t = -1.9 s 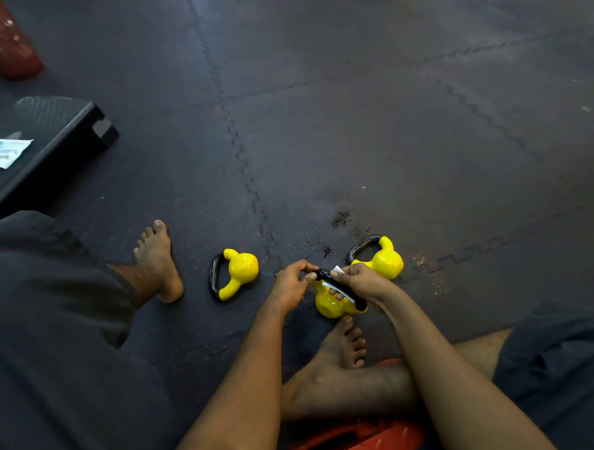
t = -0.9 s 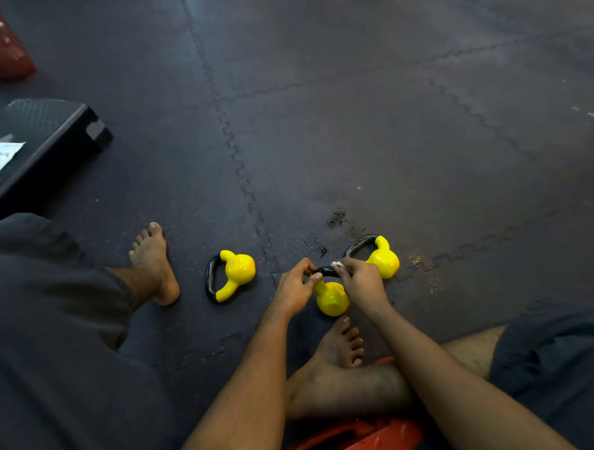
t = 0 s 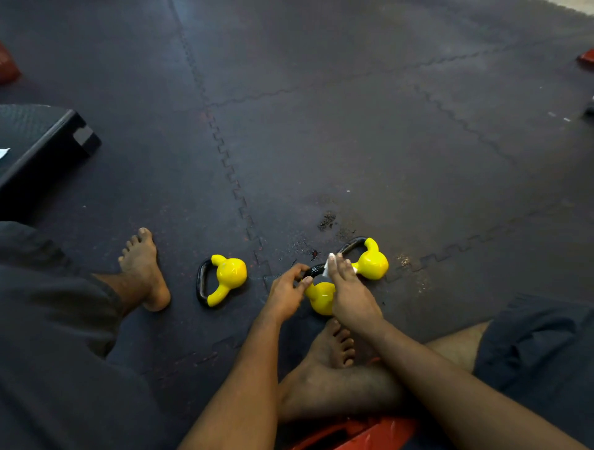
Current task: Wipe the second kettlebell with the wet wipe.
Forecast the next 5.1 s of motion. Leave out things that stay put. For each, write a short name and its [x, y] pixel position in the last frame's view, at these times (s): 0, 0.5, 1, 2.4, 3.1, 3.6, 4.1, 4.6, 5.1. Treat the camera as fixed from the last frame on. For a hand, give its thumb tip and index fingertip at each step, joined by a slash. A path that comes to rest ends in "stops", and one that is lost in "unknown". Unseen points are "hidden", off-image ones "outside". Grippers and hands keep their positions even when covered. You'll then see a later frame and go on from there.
white wet wipe: [328, 267] [321, 263] [328, 260] [335, 273] [332, 273] [333, 275] [338, 272] [340, 276] [334, 266]
right hand: [339, 292]/[334, 253] [331, 291]/[327, 254] [344, 287]/[334, 252] [336, 292]/[338, 283] [333, 282]/[328, 266] [331, 291]/[332, 288] [330, 286]/[336, 278] [333, 289]/[333, 281] [338, 277]/[331, 259]

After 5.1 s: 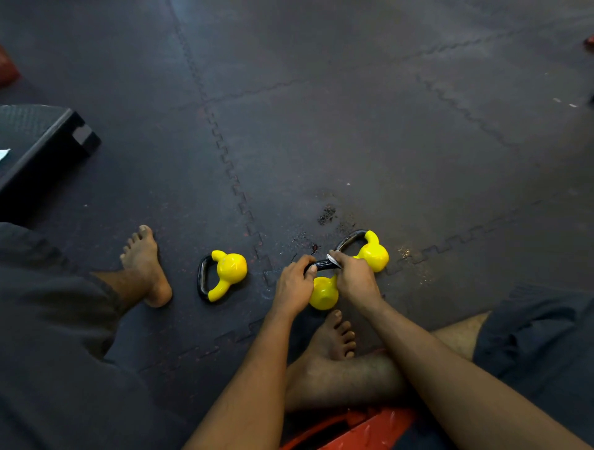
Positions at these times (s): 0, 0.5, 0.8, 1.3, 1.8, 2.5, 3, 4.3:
white wet wipe: [333, 260] [331, 256] [332, 256] [326, 256] [332, 256] [334, 256] [344, 266] [344, 270]
left hand: [313, 267]/[316, 265] [309, 266]/[311, 266] [308, 267]/[310, 267] [304, 268]/[306, 268] [309, 268]/[310, 269] [316, 272]/[317, 272] [328, 279]/[323, 277] [311, 272]/[311, 276]
right hand: [338, 271]/[330, 252] [341, 263]/[335, 252] [340, 265]/[332, 250] [334, 265]/[328, 253] [339, 266]/[331, 252] [344, 261]/[336, 256] [356, 265]/[350, 272] [344, 266]/[344, 276]

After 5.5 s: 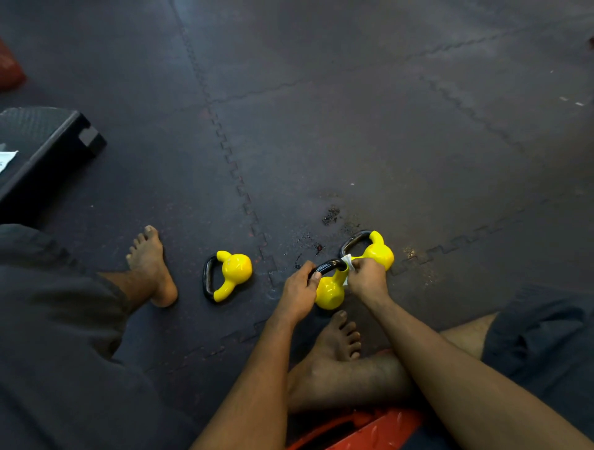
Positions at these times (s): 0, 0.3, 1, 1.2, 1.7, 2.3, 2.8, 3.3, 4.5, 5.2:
yellow kettlebell with black handle: [329, 287] [328, 287] [327, 286] [326, 287] [323, 283] [320, 284] [334, 286] [326, 288] [320, 280] [325, 272]
white wet wipe: [348, 265] [347, 266] [343, 264] [344, 272] [331, 267] [324, 267] [347, 273] [343, 265] [341, 260] [346, 258]
left hand: [318, 273]/[317, 277] [315, 273]/[315, 278] [313, 272]/[314, 275] [313, 272]/[314, 276] [310, 267]/[310, 273] [311, 267]/[310, 273] [324, 268]/[322, 274] [313, 275]/[316, 273] [302, 263]/[307, 261] [303, 256]/[303, 249]
right hand: [349, 264]/[346, 272] [350, 269]/[346, 273] [346, 265]/[344, 275] [347, 270]/[346, 280] [336, 275]/[332, 265] [332, 282]/[329, 276] [357, 268]/[358, 275] [342, 270]/[333, 272] [327, 268]/[333, 266] [343, 258]/[343, 257]

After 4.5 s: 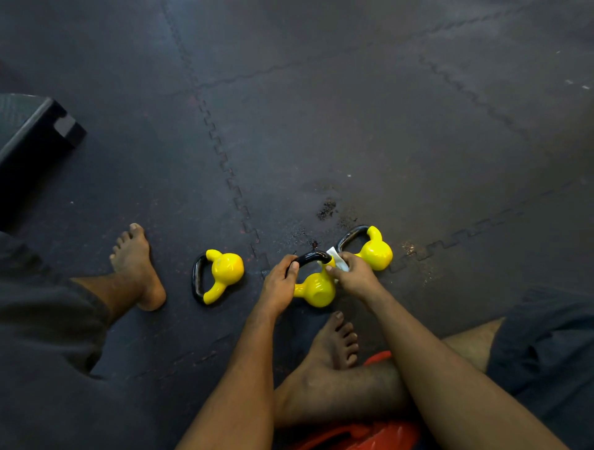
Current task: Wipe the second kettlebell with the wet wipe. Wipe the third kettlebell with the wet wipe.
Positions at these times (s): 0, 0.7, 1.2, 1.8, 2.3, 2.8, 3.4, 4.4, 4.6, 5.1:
yellow kettlebell with black handle: [316, 283] [321, 272] [314, 269] [319, 266] stops
yellow kettlebell with black handle: [220, 274] [220, 274] [220, 274] [220, 272] [225, 271] [255, 265] [268, 288] stops
white wet wipe: [338, 260] [343, 256] [331, 261] [259, 270] [258, 268] [292, 268] [297, 268] [288, 275] stops
left hand: [296, 263]/[302, 261] [298, 254]/[297, 246] [291, 271]/[288, 256] [190, 286]/[185, 290] [206, 286]/[191, 293] [241, 269]/[235, 258] [246, 289]/[252, 275] [256, 273]/[255, 271] stops
right hand: [323, 268]/[330, 266] [340, 257]/[339, 255] [328, 252]/[330, 266] [260, 268]/[260, 272] [260, 268]/[260, 268] [293, 267]/[292, 268] [300, 277]/[299, 262] [271, 284]/[279, 274] stops

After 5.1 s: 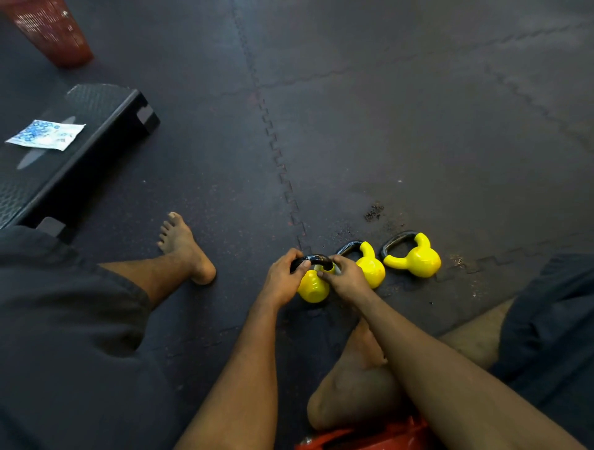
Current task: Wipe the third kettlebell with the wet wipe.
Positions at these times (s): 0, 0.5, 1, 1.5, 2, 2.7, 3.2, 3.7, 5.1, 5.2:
right hand: [318, 274]/[323, 267] [317, 275]/[321, 267] [319, 281]/[323, 273] [321, 286]/[324, 276] [322, 284]/[331, 275] [325, 278]/[340, 277] [326, 274]/[338, 271] [335, 275]/[334, 258] [330, 273]/[323, 264] [334, 273]/[327, 259]

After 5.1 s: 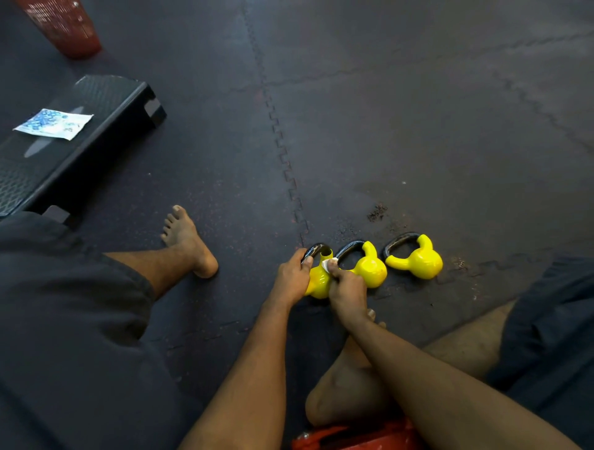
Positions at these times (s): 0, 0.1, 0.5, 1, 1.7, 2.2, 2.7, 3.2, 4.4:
white wet wipe: [329, 265] [329, 264] [330, 264] [348, 261] [344, 254] [349, 251] [336, 249] stops
left hand: [310, 257]/[313, 256] [311, 258]/[315, 256] [312, 259]/[315, 257] [315, 261]/[318, 256] [319, 261]/[324, 255] [322, 263]/[327, 258] [321, 261]/[326, 254] [322, 263]/[326, 257] [313, 264]/[300, 263]
right hand: [332, 271]/[326, 262] [336, 271]/[329, 258] [338, 271]/[332, 257] [352, 261]/[349, 257] [348, 260]/[341, 260] [361, 258]/[354, 253] [348, 261]/[341, 247] [348, 259]/[341, 246] [344, 257]/[334, 257]

